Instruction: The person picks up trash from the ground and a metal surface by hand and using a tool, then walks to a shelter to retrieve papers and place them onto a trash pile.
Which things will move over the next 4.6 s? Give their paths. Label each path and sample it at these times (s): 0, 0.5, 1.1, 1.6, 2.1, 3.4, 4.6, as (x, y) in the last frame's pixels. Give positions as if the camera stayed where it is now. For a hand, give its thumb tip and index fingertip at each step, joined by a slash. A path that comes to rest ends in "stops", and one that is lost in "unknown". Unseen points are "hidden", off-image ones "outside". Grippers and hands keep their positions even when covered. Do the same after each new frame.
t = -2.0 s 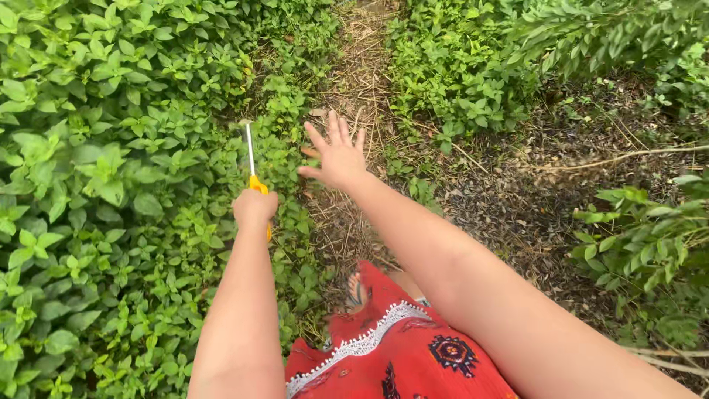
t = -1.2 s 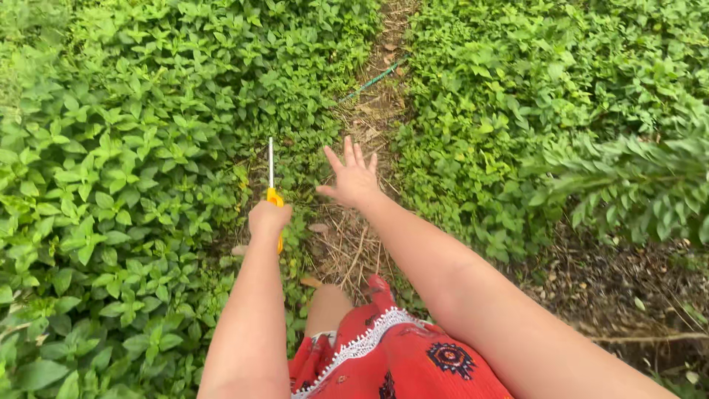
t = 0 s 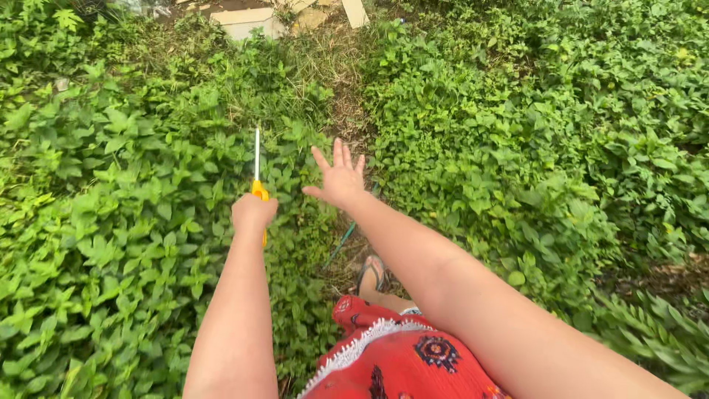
yellow long-nozzle utility lighter: (258, 190) (271, 100) (260, 29) (232, 2) outside outside outside
left hand: (274, 202)/(258, 207) (283, 111)/(274, 119) (271, 36)/(262, 44) (245, 6)/(238, 16) outside outside outside
right hand: (306, 192)/(316, 145) (315, 80)/(324, 43) (297, 9)/outside outside outside outside outside

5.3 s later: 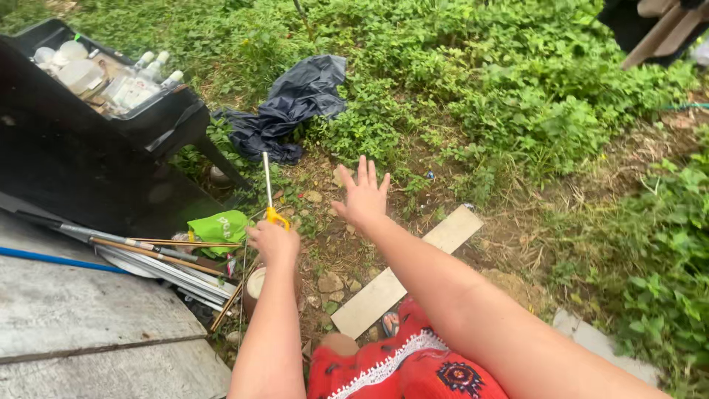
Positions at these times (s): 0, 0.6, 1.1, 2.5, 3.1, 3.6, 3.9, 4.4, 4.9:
yellow long-nozzle utility lighter: (273, 215) (218, 257) (202, 295) outside outside outside outside outside outside
left hand: (293, 228)/(258, 223) (237, 271)/(214, 265) (223, 305)/(204, 296) outside outside outside outside outside outside
right hand: (331, 203)/(341, 163) (286, 270)/(310, 239) (245, 310)/(269, 282) outside outside outside outside outside outside

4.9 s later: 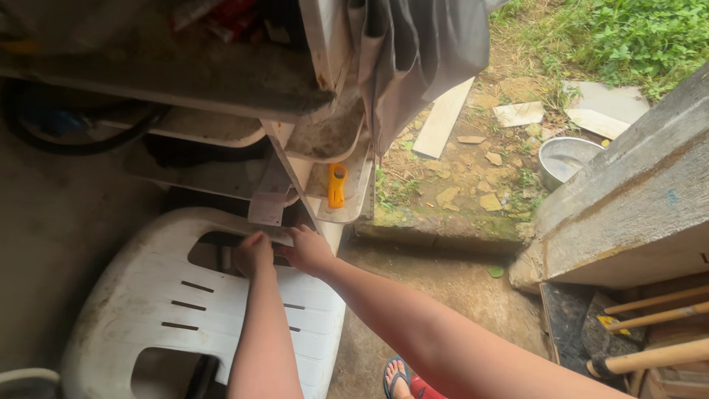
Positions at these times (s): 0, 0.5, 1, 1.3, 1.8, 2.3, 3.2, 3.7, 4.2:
stack of white paper slips: (268, 201) (272, 184) (271, 182) (269, 207) (273, 212) (274, 209) (274, 206) (271, 209) (271, 195)
left hand: (263, 238)/(263, 232) (276, 189)/(275, 195) (276, 197)/(273, 197) (265, 230)/(264, 231) (277, 248)/(277, 250) (267, 241)/(271, 242) (261, 243)/(257, 237) (281, 244)/(273, 233) (273, 182)/(285, 182)
right hand: (282, 253)/(287, 232) (300, 242)/(295, 222) (296, 221)/(292, 205) (290, 229)/(292, 226) (290, 249)/(289, 239) (284, 244)/(287, 233) (270, 234)/(272, 245) (271, 234)/(278, 238) (277, 214)/(280, 215)

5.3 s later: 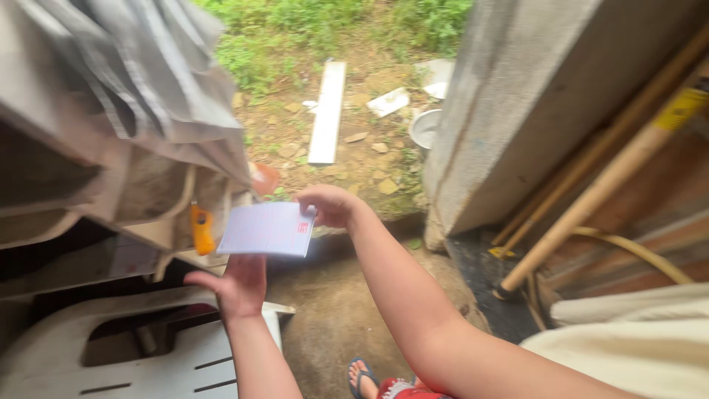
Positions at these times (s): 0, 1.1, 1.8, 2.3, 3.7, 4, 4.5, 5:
stack of white paper slips: (267, 229) (310, 125) (330, 47) outside outside outside outside outside
left hand: (191, 280)/(243, 227) (293, 122)/(316, 119) (321, 42)/(336, 50) outside outside outside outside outside
right hand: (298, 204)/(296, 206) (319, 135)/(330, 143) (340, 55)/(348, 58) outside outside outside outside outside

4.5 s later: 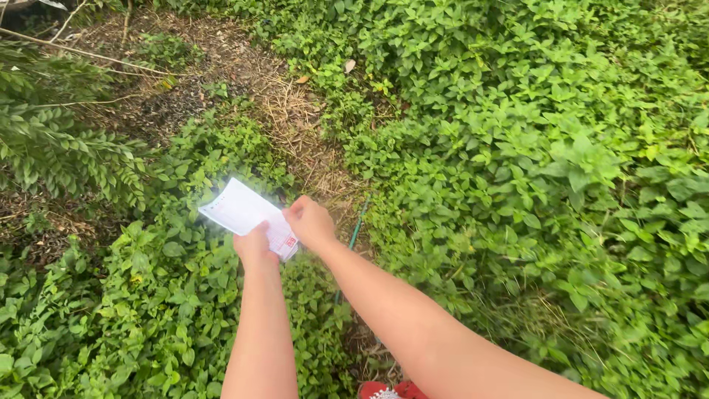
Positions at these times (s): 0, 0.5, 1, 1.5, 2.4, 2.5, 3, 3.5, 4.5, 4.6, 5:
stack of white paper slips: (249, 216) (229, 121) (193, 58) (168, 21) outside outside outside outside outside outside outside
left hand: (266, 223)/(250, 212) (242, 122)/(226, 122) (208, 68)/(195, 68) (178, 21)/(166, 20) outside outside outside outside outside outside outside
right hand: (286, 213)/(295, 212) (259, 99)/(260, 100) (219, 52)/(224, 50) outside outside outside outside outside outside outside outside

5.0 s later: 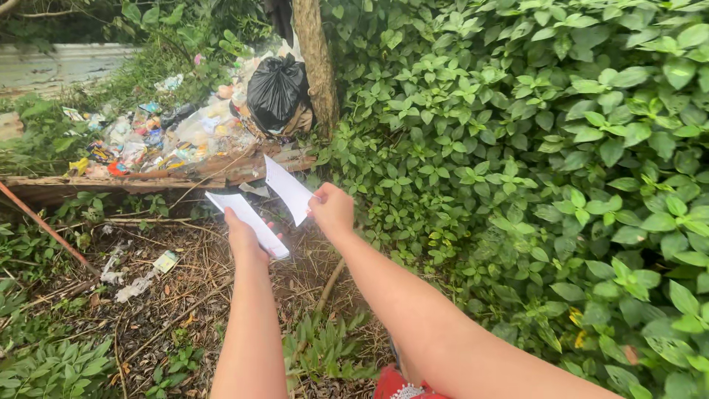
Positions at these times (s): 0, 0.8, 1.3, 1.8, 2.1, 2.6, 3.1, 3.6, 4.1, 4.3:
stack of white paper slips: (248, 223) (237, 134) (181, 100) (175, 94) (184, 85) (187, 77) (190, 86) (204, 92) stops
single white paper slip: (288, 188) (269, 104) (218, 74) (209, 72) (215, 59) (219, 55) (221, 64) (248, 74) (259, 79) (259, 80)
left hand: (227, 210)/(250, 210) (218, 118)/(236, 126) (163, 83)/(184, 93) (160, 79)/(182, 93) (171, 69)/(188, 80) (178, 63)/(195, 75) (183, 73)/(195, 85) (199, 81)/(209, 92) stops
right hand: (313, 200)/(314, 199) (283, 109)/(285, 106) (220, 87)/(222, 86) (209, 86)/(211, 85) (214, 74)/(216, 76) (215, 71)/(218, 72) (213, 75)/(214, 78) (241, 81)/(240, 83) (251, 84)/(250, 85) (251, 84)/(250, 85)

